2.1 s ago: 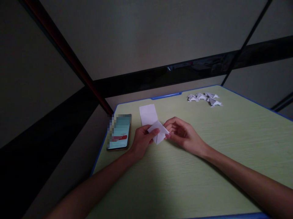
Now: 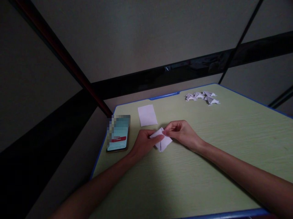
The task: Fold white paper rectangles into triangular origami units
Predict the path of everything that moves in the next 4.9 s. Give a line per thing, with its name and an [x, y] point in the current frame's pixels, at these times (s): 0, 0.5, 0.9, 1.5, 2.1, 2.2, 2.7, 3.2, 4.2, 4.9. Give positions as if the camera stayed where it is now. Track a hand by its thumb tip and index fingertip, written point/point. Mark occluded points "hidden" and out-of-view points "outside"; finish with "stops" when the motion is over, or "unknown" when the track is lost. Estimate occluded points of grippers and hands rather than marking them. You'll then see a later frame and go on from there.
partly folded white origami paper: [161, 139] [161, 139] [159, 139] [161, 141] [162, 136] [162, 135] [159, 132] stops
left hand: [164, 136]/[164, 139] [165, 138]/[164, 140] [163, 136]/[162, 138] [164, 138]/[161, 143] [166, 138]/[164, 140] [166, 137]/[164, 138] [162, 132]/[160, 137] [162, 131]/[161, 138] [164, 134]/[162, 137] [162, 135]/[163, 132]
right hand: [162, 133]/[165, 134] [162, 132]/[166, 134] [160, 133]/[165, 137] [161, 134]/[170, 139] [164, 129]/[172, 138] [165, 127]/[170, 134] [161, 135]/[169, 138] [164, 134]/[164, 122] [164, 133]/[161, 133] [165, 135]/[164, 139]

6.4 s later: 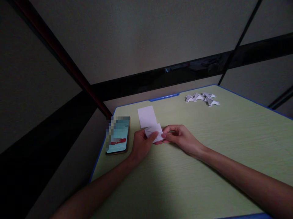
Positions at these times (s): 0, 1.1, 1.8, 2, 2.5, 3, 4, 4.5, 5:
left hand: [160, 133]/[159, 135] [162, 134]/[162, 138] [161, 132]/[161, 136] [162, 132]/[161, 137] [162, 132]/[162, 137] [160, 132]/[160, 138] [161, 132]/[160, 137] [161, 133]/[160, 138] [164, 135]/[162, 141]
right hand: [160, 137]/[163, 137] [163, 133]/[165, 135] [162, 133]/[164, 136] [162, 134]/[164, 136] [162, 134]/[165, 132] [159, 142]/[161, 136] [164, 135]/[162, 134] [167, 134]/[162, 132] [162, 134]/[166, 139]

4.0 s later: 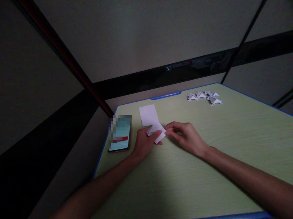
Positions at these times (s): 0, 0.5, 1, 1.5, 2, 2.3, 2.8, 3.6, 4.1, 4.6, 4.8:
partly folded white origami paper: [157, 133] [157, 133] [159, 135] [159, 135] [159, 135] [162, 138] [157, 133] [158, 135] [161, 134] stops
left hand: [163, 131]/[162, 135] [163, 131]/[162, 136] [166, 134]/[164, 139] [167, 134]/[165, 139] [165, 134]/[164, 137] [168, 138]/[166, 140] [162, 132]/[161, 135] [163, 132]/[162, 135] [163, 133]/[162, 141] stops
right hand: [166, 133]/[163, 133] [169, 132]/[164, 130] [164, 132]/[168, 137] [162, 133]/[169, 138] [165, 135]/[169, 141] [165, 135]/[171, 144] [164, 139]/[167, 135] [164, 136]/[165, 134] [165, 129]/[167, 129] stops

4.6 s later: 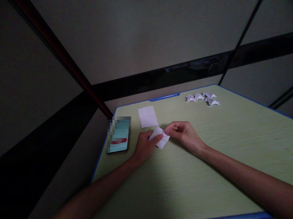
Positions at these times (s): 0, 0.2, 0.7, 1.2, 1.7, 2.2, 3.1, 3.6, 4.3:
left hand: [164, 135]/[161, 143] [163, 134]/[161, 142] [163, 135]/[161, 141] [164, 135]/[163, 141] [166, 138]/[164, 144] [161, 133]/[159, 138] [163, 137]/[163, 140] [162, 134]/[163, 134] [163, 134]/[162, 135]
right hand: [164, 132]/[165, 133] [164, 132]/[166, 133] [165, 133]/[167, 131] [164, 134]/[167, 127] [165, 130]/[168, 131] [161, 138]/[165, 135] [164, 132]/[168, 139] [166, 128]/[168, 128] [163, 133]/[165, 132]

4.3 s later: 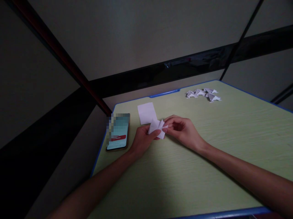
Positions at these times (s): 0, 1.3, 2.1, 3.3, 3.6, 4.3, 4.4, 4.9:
partly folded white origami paper: [157, 128] [157, 134] [156, 132] [158, 133] [158, 137] [164, 133] [163, 130] [160, 132]
left hand: [162, 130]/[162, 131] [164, 133]/[164, 135] [162, 130]/[162, 133] [164, 132]/[162, 133] [161, 131]/[159, 134] [165, 134]/[162, 139] [163, 131]/[160, 137] [162, 130]/[161, 133]
right hand: [162, 129]/[165, 129] [164, 134]/[167, 134] [165, 131]/[168, 135] [162, 130]/[167, 133] [160, 140]/[170, 139] [163, 133]/[161, 127] [163, 135]/[161, 123] [164, 132]/[162, 123]

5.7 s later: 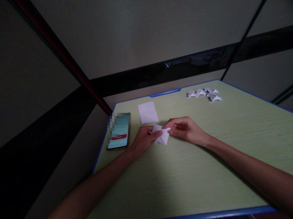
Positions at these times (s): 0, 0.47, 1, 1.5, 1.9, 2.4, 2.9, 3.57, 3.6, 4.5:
right hand: [167, 133]/[163, 130] [167, 133]/[164, 132] [164, 128]/[164, 130] [164, 128]/[165, 132] [164, 127]/[165, 131] [165, 129]/[165, 132] [165, 129]/[166, 131] [162, 132]/[169, 134] [162, 132]/[169, 134] [163, 127]/[169, 133]

